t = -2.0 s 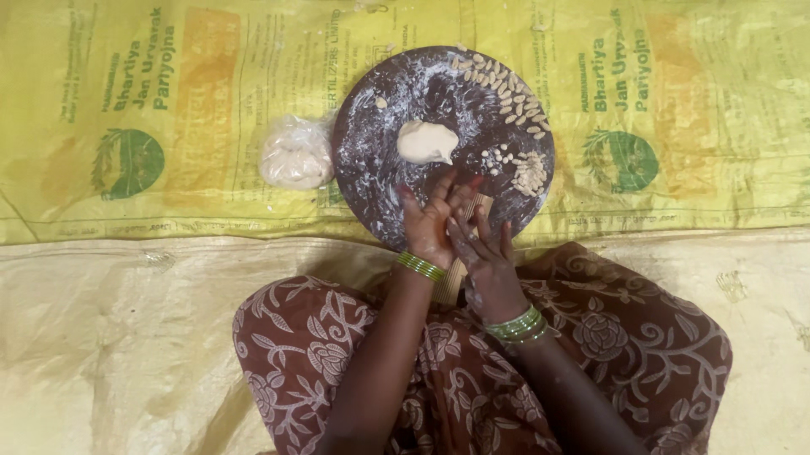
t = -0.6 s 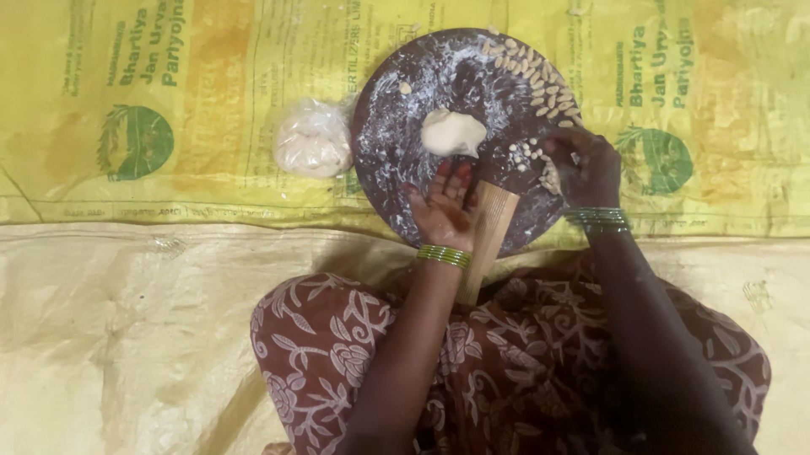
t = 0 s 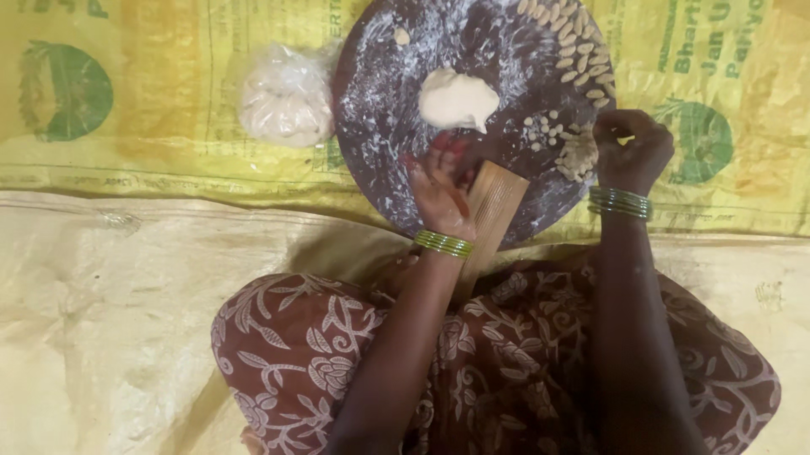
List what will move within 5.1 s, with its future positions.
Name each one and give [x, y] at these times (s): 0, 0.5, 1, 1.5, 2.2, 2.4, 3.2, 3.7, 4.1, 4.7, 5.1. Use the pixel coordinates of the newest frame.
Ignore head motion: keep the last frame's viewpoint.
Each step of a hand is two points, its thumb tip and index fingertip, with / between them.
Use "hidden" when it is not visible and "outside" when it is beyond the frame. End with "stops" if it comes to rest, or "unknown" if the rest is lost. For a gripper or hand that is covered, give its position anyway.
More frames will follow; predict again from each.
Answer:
small dough piece: hidden hidden hidden hidden hidden hidden hidden [462, 224] [469, 230] [534, 189] [540, 190]
left hand: [408, 160]/[443, 139] [424, 157]/[463, 136] [435, 147]/[462, 116] [416, 148]/[486, 114] [407, 162]/[487, 127] [426, 169]/[498, 145] [413, 162]/[478, 138] [406, 164]/[470, 135] [415, 162]/[480, 134] [537, 206]/[545, 202] [545, 212]/[554, 201]
right hand: [598, 126]/[598, 116] [490, 135]/[493, 123] [489, 137]/[489, 133] [502, 197]/[485, 170] [493, 273]/[461, 235] [489, 251]/[469, 212] [496, 247]/[460, 200] [475, 227]/[471, 225] [473, 239]/[473, 219] [549, 215]/[562, 188] [555, 215]/[564, 187]

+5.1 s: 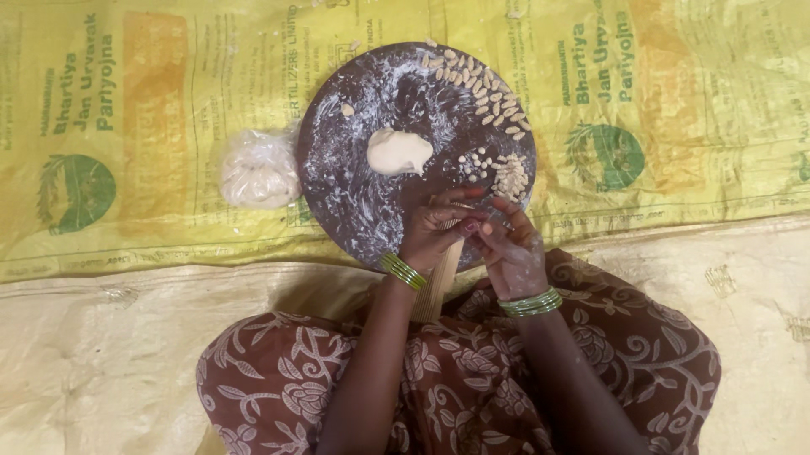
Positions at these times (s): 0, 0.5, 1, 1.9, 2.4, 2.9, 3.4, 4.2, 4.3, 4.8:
ridged wooden board: [442, 268] [442, 268] [442, 268] [442, 268] [442, 268] [442, 268] [442, 268] [445, 253] [445, 250] [437, 244]
small dough piece: [471, 209] hidden hidden [416, 245] hidden hidden hidden hidden hidden hidden
left hand: [478, 227]/[484, 216] [480, 224]/[482, 218] [452, 203]/[473, 214] [356, 196]/[417, 176] [368, 198]/[427, 174] [370, 198]/[428, 175] [380, 195]/[415, 178] [412, 185]/[458, 194] [411, 188]/[452, 196] [387, 193]/[420, 177]
right hand: [487, 228]/[492, 203] [487, 228]/[505, 204] [492, 229]/[497, 206] [445, 262]/[427, 246] [454, 249]/[415, 222] [443, 248]/[419, 236] [502, 173]/[501, 171] [462, 190]/[449, 181] [456, 185]/[451, 184] [453, 178]/[449, 154]

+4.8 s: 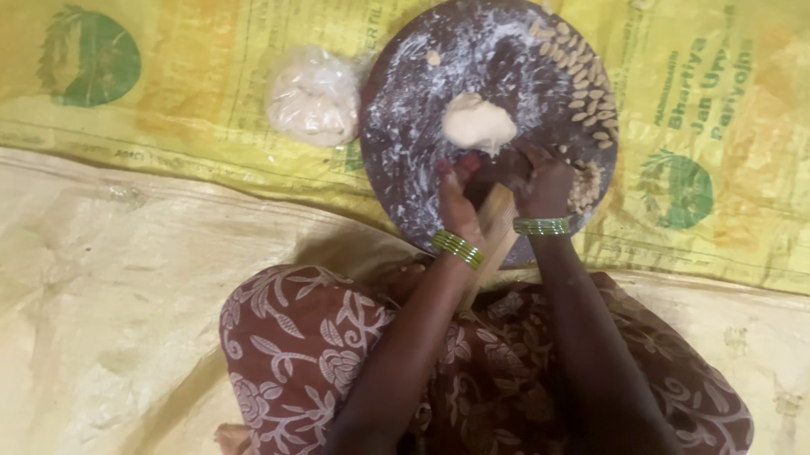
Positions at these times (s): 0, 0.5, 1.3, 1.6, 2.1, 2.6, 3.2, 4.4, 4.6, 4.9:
ridged wooden board: [491, 236] [479, 257] stops
left hand: [438, 165]/[475, 158] [457, 155]/[479, 145] [461, 168]/[533, 173] [419, 176]/[492, 156] [430, 180]/[495, 163] [422, 181]/[489, 158] [418, 174]/[492, 152] [425, 169]/[497, 151] [421, 168]/[488, 150] [418, 167]/[483, 147]
right hand: [512, 170]/[517, 144] [487, 148]/[498, 153] [513, 221]/[515, 218] [496, 275]/[486, 239] [468, 249]/[474, 234] [486, 263]/[473, 224] [489, 220]/[503, 200] [506, 243]/[488, 209] [479, 271]/[468, 236] [507, 245]/[483, 219]

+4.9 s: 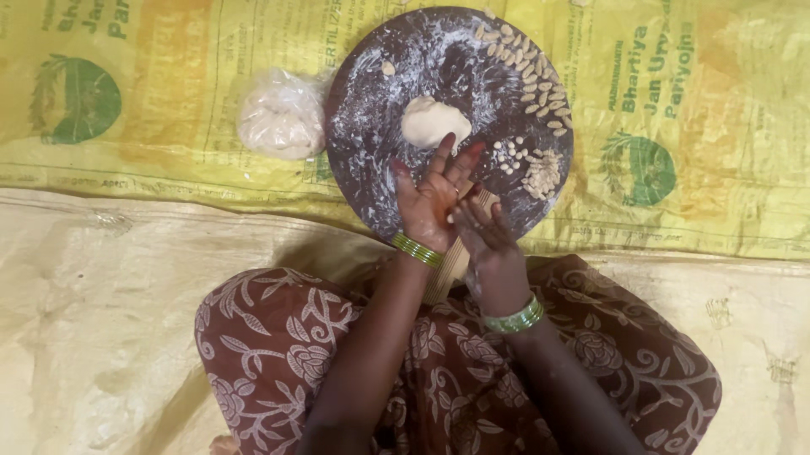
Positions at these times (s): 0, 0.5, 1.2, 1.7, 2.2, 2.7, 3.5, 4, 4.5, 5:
left hand: [391, 163]/[453, 139] [391, 163]/[455, 142] [385, 166]/[430, 149] [393, 171]/[427, 155] [398, 168]/[429, 148] [415, 163]/[435, 144] [395, 159]/[450, 144] [408, 172]/[488, 149] [425, 172]/[482, 161] [435, 158]/[477, 156]
right hand: [481, 229]/[453, 205] [447, 270]/[438, 229] [540, 149]/[536, 142] [523, 144]/[530, 139] [454, 153]/[468, 146] [459, 151]/[463, 144] [464, 198]/[478, 182] [462, 238]/[467, 232] [469, 238]/[471, 203] [484, 248]/[451, 209]

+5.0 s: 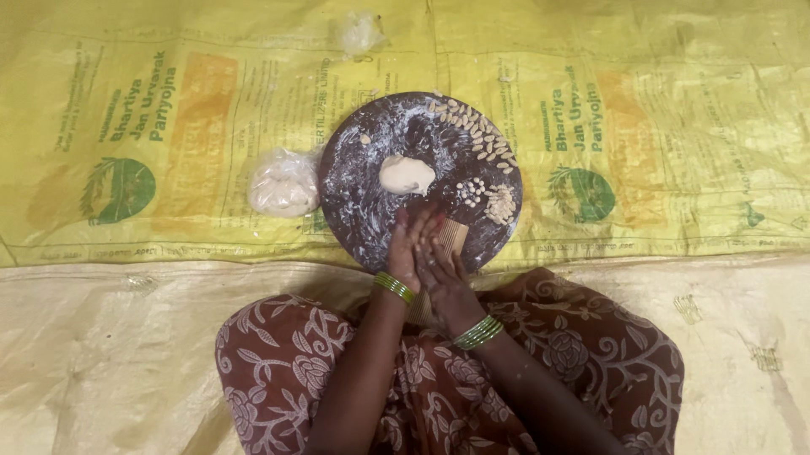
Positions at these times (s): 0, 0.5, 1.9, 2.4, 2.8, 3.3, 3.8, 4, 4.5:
small dough piece: hidden hidden hidden hidden hidden [419, 251] [441, 245] [464, 235] [458, 236]
left hand: [395, 208]/[433, 206] [382, 212]/[432, 202] [370, 208]/[417, 193] [382, 207]/[430, 192] [380, 206]/[429, 191] [375, 207]/[421, 191] [402, 209]/[428, 203] [457, 227]/[465, 216] [467, 239]/[471, 229]
right hand: [454, 282]/[417, 249] [436, 291]/[408, 252] [428, 282]/[411, 245] [438, 260]/[417, 242] [438, 255]/[418, 235] [427, 261]/[413, 240] [447, 245]/[452, 232] [474, 239]/[477, 221] [473, 239]/[480, 216]

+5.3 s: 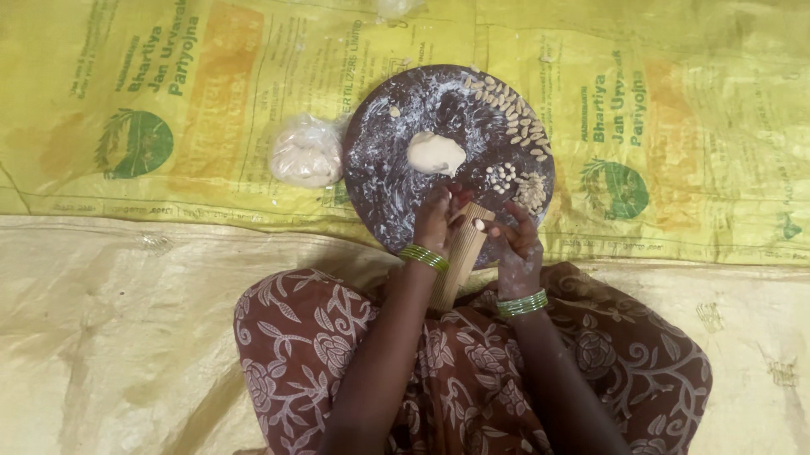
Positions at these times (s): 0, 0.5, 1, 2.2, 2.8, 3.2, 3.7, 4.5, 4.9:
ridged wooden board: [462, 255] [462, 255] [462, 255] [462, 255] [462, 255] [484, 265] [478, 268] [473, 277] [473, 277]
left hand: [445, 186]/[458, 187] [402, 191]/[465, 174] [393, 193]/[448, 173] [447, 196]/[455, 195] [462, 209]/[465, 208] [468, 206]/[467, 211] [458, 218]/[469, 223] [427, 198]/[440, 185] [419, 184]/[455, 181]
right hand: [489, 230]/[506, 204] [466, 259]/[456, 216] [464, 264]/[471, 223] [529, 175]/[527, 172] [514, 185]/[518, 177] [489, 211]/[489, 195] [486, 229]/[488, 219] [465, 184]/[468, 177] [464, 200]/[466, 196]

